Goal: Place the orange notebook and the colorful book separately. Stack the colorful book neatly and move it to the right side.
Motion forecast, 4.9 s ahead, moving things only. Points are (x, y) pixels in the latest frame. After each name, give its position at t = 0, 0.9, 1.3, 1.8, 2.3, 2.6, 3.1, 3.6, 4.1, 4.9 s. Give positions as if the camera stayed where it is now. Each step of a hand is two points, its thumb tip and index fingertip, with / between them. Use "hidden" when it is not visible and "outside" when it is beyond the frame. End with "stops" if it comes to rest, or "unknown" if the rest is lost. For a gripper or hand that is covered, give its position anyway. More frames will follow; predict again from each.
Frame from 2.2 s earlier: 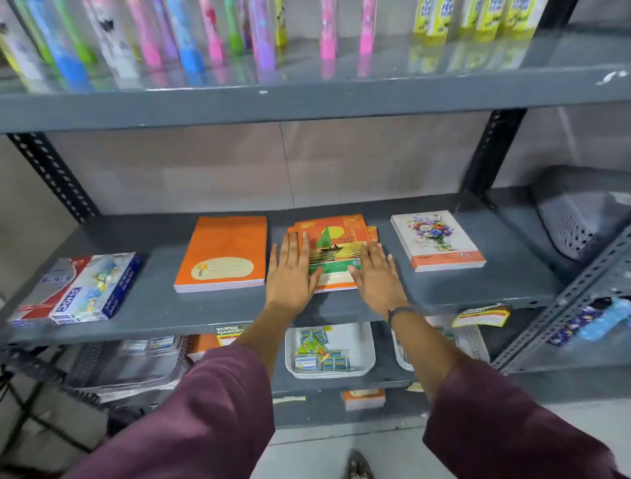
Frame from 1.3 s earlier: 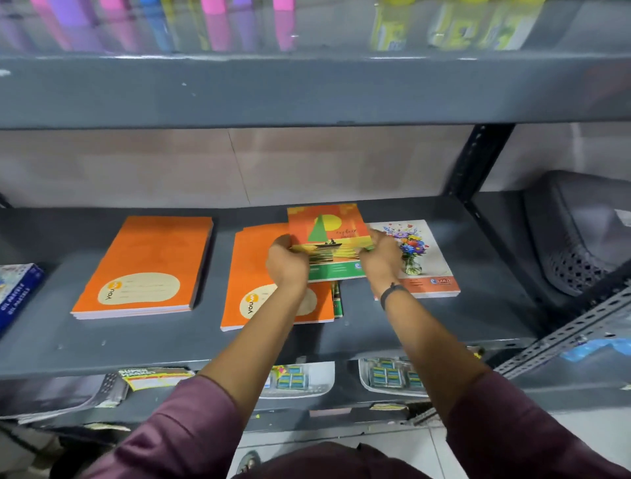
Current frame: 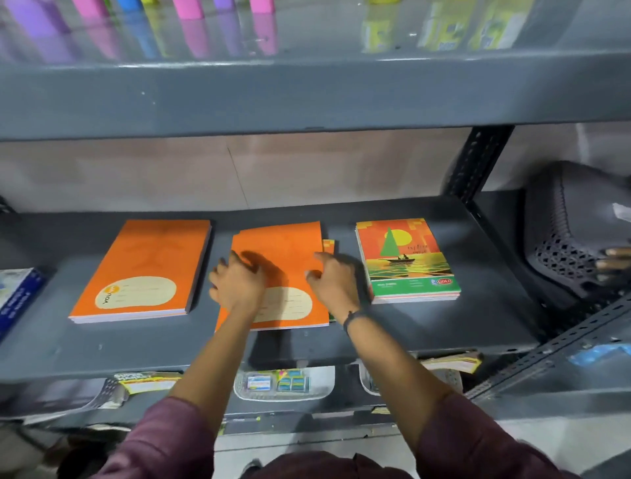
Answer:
colorful sailboat book: hidden (314, 280) (314, 280) (301, 278) (302, 278) (336, 248) (397, 259) (408, 258) stops
orange notebook: (279, 274) (145, 258) (132, 262) (147, 259) stops
orange notebook: hidden (259, 260) (259, 260) (259, 260) (259, 260) (259, 260) (259, 260) (278, 273) (279, 276) (150, 261)
left hand: (257, 263)/(235, 259) (121, 260)/(122, 258) (97, 267)/(106, 260) (225, 271)/(231, 253) (266, 266)/(266, 263) (296, 240)/(297, 236) (373, 244)/(367, 239) (268, 263)/(252, 263) (248, 279)/(248, 265) (106, 268)/(98, 266)
right hand: (307, 269)/(316, 252) (205, 277)/(216, 261) (187, 284)/(204, 276) (296, 271)/(316, 256) (307, 267)/(328, 255) (352, 240)/(367, 223) (427, 250)/(428, 230) (319, 264)/(323, 246) (297, 270)/(301, 267) (165, 284)/(178, 285)

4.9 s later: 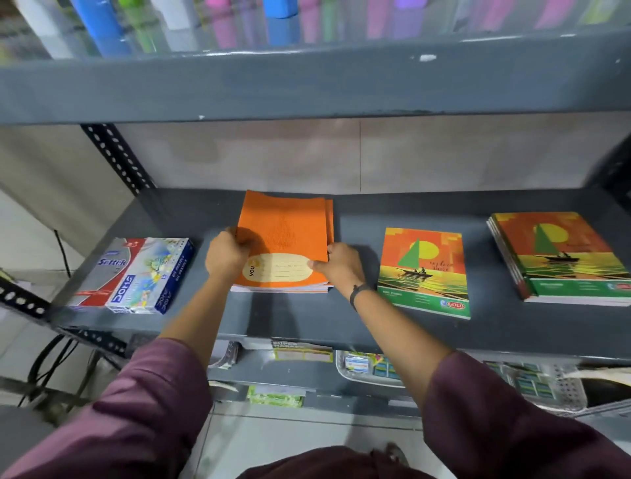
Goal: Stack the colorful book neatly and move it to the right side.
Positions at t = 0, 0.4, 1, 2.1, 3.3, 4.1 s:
colorful sailboat book: (424, 271) (416, 269) (410, 266) (542, 249) (550, 251) (559, 253)
left hand: (254, 243)/(243, 241) (353, 258)/(356, 239) (394, 268)/(383, 261) (559, 313)/(530, 272) (548, 296)/(531, 281) (529, 197)/(532, 231)
right hand: (308, 263)/(317, 264) (424, 264)/(439, 250) (448, 258)/(452, 252) (606, 298)/(595, 277) (617, 310)/(630, 293) outside/(599, 239)

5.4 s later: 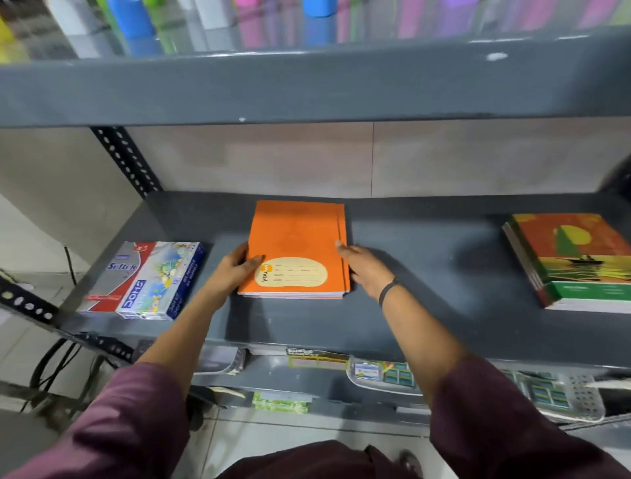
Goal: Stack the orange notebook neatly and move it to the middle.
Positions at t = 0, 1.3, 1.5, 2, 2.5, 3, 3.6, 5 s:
colorful sailboat book: (577, 257) (577, 257) (577, 257) (577, 257) (577, 257) (577, 257) (577, 257) (591, 258)
orange notebook: (296, 246) (291, 242) (291, 242) (291, 243) (294, 242) (316, 244) (373, 251) (391, 254)
stack of orange notebooks: (293, 294) (289, 293) (289, 293) (287, 293) (289, 293) (314, 295) (373, 304) (380, 306)
book stack with floral cover: (589, 306) (589, 306) (589, 306) (589, 306) (589, 306) (589, 306) (589, 306) (630, 312)
left hand: (266, 259)/(259, 247) (261, 300)/(259, 269) (261, 299)/(259, 267) (241, 215)/(258, 234) (238, 199)/(265, 226) (247, 209)/(280, 229) (313, 216)/(336, 233) (544, 276)/(529, 262)
right hand: (332, 244)/(329, 252) (319, 296)/(333, 280) (319, 296)/(334, 281) (339, 226)/(335, 239) (345, 200)/(335, 230) (385, 206)/(367, 242) (438, 213)/(403, 246) (595, 256)/(597, 265)

